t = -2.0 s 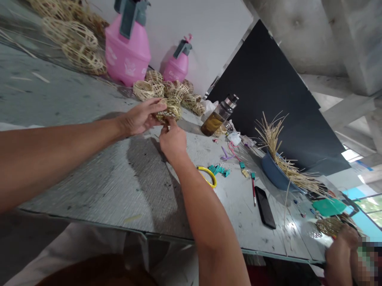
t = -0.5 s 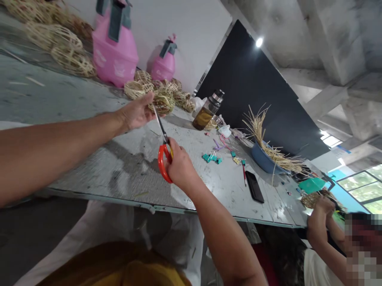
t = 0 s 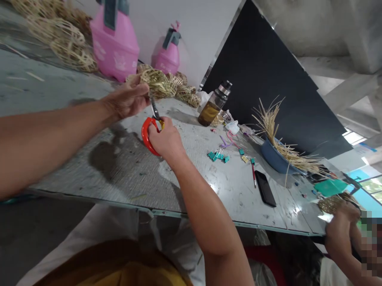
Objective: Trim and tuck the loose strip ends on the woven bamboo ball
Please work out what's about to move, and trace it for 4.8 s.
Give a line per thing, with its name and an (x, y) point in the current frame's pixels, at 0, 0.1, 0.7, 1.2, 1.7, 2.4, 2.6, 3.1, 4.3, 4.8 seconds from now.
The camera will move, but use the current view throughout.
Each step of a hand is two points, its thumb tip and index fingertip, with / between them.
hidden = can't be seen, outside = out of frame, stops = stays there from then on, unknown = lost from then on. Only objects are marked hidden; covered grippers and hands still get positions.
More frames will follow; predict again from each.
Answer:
woven bamboo ball: (152, 83) (154, 83) (161, 87) (162, 87) (163, 88) (165, 89) (165, 87) (160, 82) (164, 87) (165, 89)
scissors with red and yellow handles: (155, 124) (155, 127) (165, 131) stops
left hand: (158, 88)/(154, 75) (158, 93)/(153, 66) (164, 100)/(163, 80) (164, 99)/(163, 83) unknown
right hand: (147, 125)/(155, 121) (147, 128)/(155, 122) (160, 137)/(164, 126) (163, 138)/(167, 125) stops

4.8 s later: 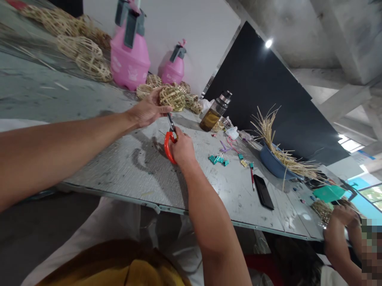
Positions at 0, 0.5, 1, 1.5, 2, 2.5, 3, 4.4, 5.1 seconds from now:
woven bamboo ball: (173, 98) (173, 99) (172, 98) (169, 94) (172, 98) (165, 94) hidden (169, 101) (161, 90)
scissors with red and yellow handles: (172, 135) (172, 136) (171, 136) (173, 133) (174, 136) (174, 136) (176, 138) (195, 146) (201, 151)
left hand: (173, 111)/(171, 93) (173, 112)/(173, 92) (173, 108)/(173, 93) (169, 105)/(171, 91) (169, 106)/(172, 100) (155, 90)/(175, 95) unknown
right hand: (169, 140)/(171, 129) (169, 141)/(170, 135) (169, 140)/(170, 134) (170, 136)/(173, 129) (168, 138)/(173, 133) (168, 136)/(171, 133) (170, 139)/(176, 137) (176, 142)/(177, 142) (150, 141)/(154, 136)

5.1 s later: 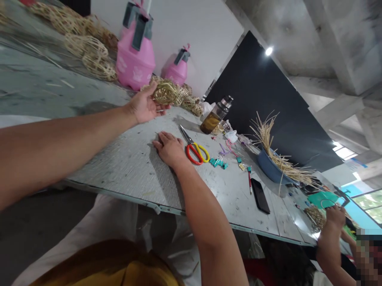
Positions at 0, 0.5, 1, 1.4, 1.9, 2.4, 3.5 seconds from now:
woven bamboo ball: (165, 93) (165, 94) (180, 111) (182, 113) (185, 119) (185, 118) (185, 124)
left hand: (157, 83)/(170, 91) (156, 82)/(172, 95) (172, 97)/(184, 115) (176, 108)/(182, 116) (179, 124)/(188, 116) (181, 120)/(185, 116) (183, 134)/(189, 117)
right hand: (152, 142)/(155, 137) (148, 136)/(143, 145) (175, 134)/(190, 116) (187, 129)/(186, 125) (173, 136)/(174, 129) (177, 133)/(177, 128) unknown

